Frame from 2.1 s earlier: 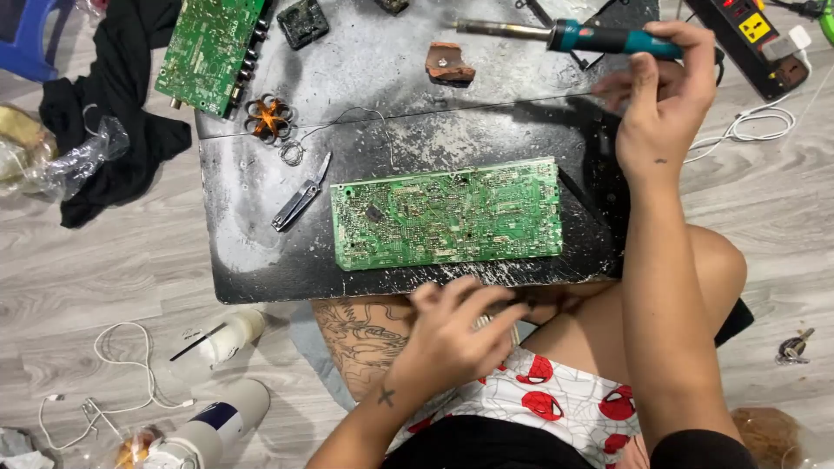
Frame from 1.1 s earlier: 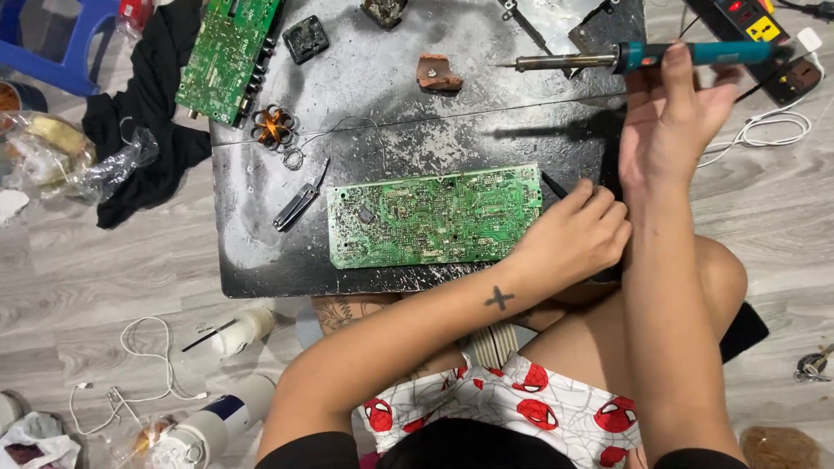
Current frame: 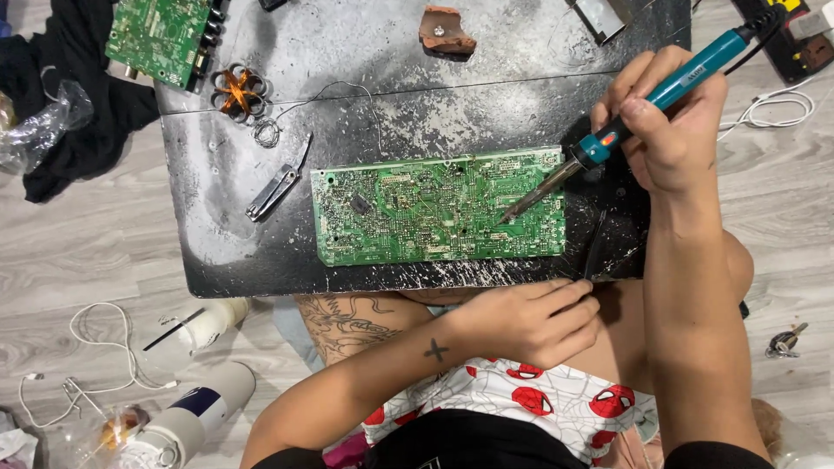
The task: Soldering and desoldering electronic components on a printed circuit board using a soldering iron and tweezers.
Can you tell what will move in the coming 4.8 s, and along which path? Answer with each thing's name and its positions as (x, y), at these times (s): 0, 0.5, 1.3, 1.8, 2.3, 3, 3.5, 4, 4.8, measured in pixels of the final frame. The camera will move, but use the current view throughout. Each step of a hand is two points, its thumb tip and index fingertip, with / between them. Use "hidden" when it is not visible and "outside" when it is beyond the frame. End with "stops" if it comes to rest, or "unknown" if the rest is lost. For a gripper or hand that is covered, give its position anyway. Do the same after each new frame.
teal-handled soldering iron: (620, 128) (624, 131) (624, 136) (627, 145) (632, 148) (629, 148) (628, 143) (668, 126) outside
black tweezers: (594, 258) (563, 303) (378, 104) (405, 110) (404, 115) (397, 45) (399, 31) (399, 30) (393, 37)
left hand: (587, 319)/(591, 312) (551, 355)/(532, 359) (341, 83)/(367, 38) (381, 105)/(405, 69) (379, 109)/(404, 92) (360, 52)/(379, 37) (377, 39)/(387, 20) (378, 43)/(385, 21) (377, 50)/(382, 26)
right hand: (626, 106)/(640, 103) (631, 103)/(649, 101) (631, 111)/(646, 108) (633, 120)/(654, 113) (642, 124)/(661, 118) (642, 125)/(660, 119) (634, 124)/(653, 116) (694, 97)/(703, 100) outside

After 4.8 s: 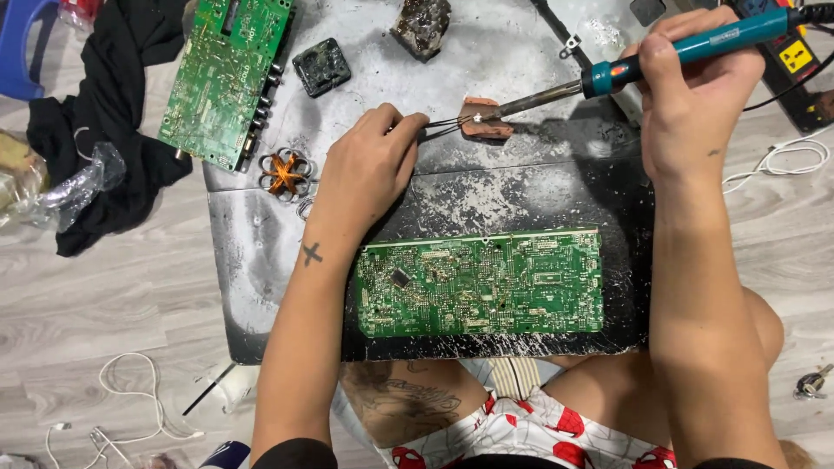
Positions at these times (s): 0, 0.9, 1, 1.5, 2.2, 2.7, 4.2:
right hand: (649, 45)/(672, 40) (642, 49)/(670, 45) (643, 48)/(669, 46) (638, 47)/(668, 43) (640, 50)/(670, 46) (631, 48)/(659, 45) (638, 50)/(658, 48)

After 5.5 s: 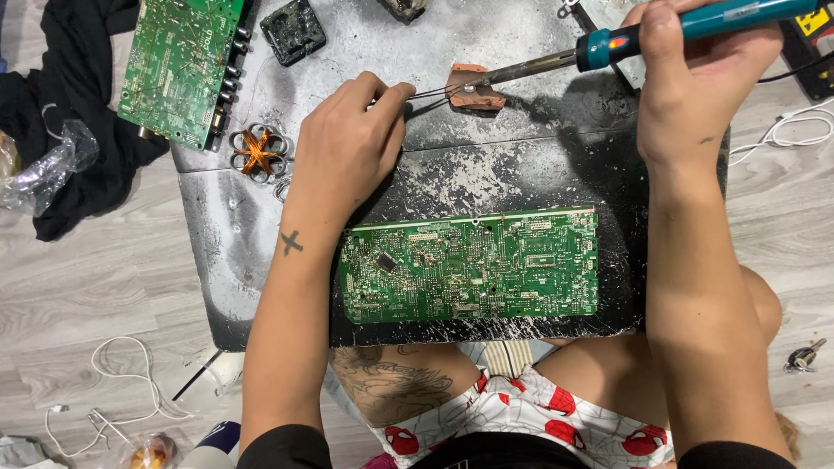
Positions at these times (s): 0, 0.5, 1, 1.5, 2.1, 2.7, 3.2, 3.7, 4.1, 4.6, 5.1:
teal-handled soldering iron: (631, 42) (630, 46) (631, 44) (651, 36) (664, 32) (643, 43) (638, 48) (649, 25) (754, 140) (725, 293) (704, 287)
black tweezers: (416, 96) (418, 99) (420, 102) (418, 98) (413, 96) (413, 100) (411, 103) (369, 51) (419, 246) (491, 323) (495, 308)
left hand: (396, 112)/(405, 88) (398, 111)/(406, 90) (404, 111)/(409, 93) (403, 107)/(412, 84) (394, 106)/(409, 90) (396, 113)/(410, 96) (394, 113)/(406, 98) (344, 60)/(365, 45) (388, 241)/(414, 220) (464, 324)/(480, 314) (469, 311)/(483, 299)
right hand: (656, 9)/(672, 12) (651, 13)/(681, 10) (649, 15)/(689, 4) (680, 9)/outside (694, 3)/outside (667, 8)/(701, 8) (658, 19)/(688, 17) (717, 10)/outside (811, 109)/outside (754, 277)/(771, 277) (735, 272)/(753, 272)

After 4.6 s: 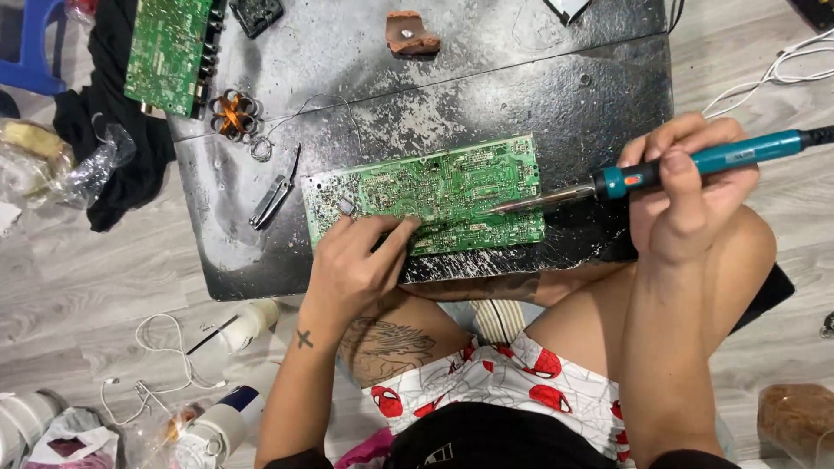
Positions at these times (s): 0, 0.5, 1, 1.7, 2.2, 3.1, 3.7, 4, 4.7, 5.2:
teal-handled soldering iron: (646, 176) (635, 180) (626, 181) (622, 185) stops
left hand: (406, 230)/(414, 215) (414, 222)/(422, 207) (418, 219)/(428, 203) (415, 216)/(425, 203) (414, 215)/(423, 204) (412, 219)/(424, 205) (412, 221)/(422, 205) (409, 218)/(420, 205) (410, 219)/(420, 203) (415, 214)/(424, 201)
right hand: (667, 152)/(688, 152) (659, 157)/(680, 157) (646, 161)/(670, 160) (640, 173)/(665, 167) (638, 173)/(667, 170) (638, 176)/(666, 172) (642, 177)/(665, 173) (642, 176)/(667, 171) (652, 177)/(673, 173) (643, 179)/(668, 173)

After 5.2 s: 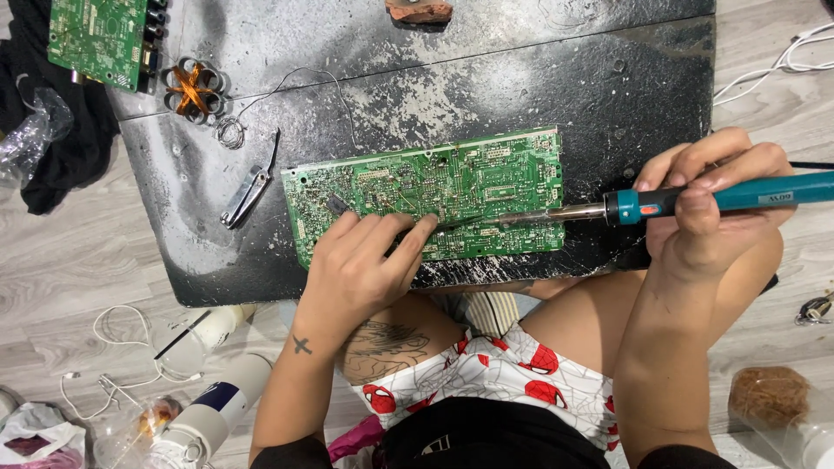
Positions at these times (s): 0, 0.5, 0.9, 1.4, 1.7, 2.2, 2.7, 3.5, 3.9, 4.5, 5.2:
right hand: (690, 194)/(717, 186) (695, 195)/(719, 186) (691, 193)/(713, 184) (693, 197)/(718, 186) (693, 193)/(717, 185) (689, 190)/(714, 182) (690, 190)/(714, 185) (691, 190)/(718, 182) (689, 190)/(714, 182) (694, 189)/(717, 183) (715, 187)/(735, 179)

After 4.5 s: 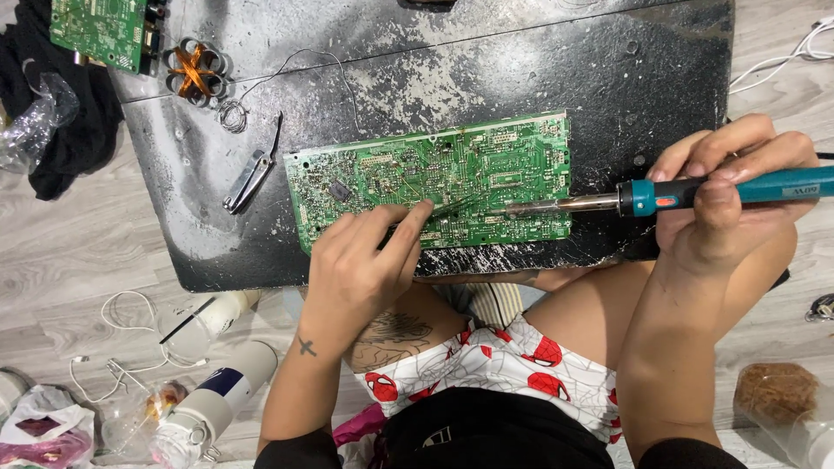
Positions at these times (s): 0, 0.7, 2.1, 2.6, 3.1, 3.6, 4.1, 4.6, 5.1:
right hand: (714, 181)/(738, 176) (736, 179)/(757, 171) (726, 181)/(752, 170) (707, 182)/(732, 174) (705, 181)/(728, 171) (716, 177)/(741, 167) (701, 178)/(726, 168) stops

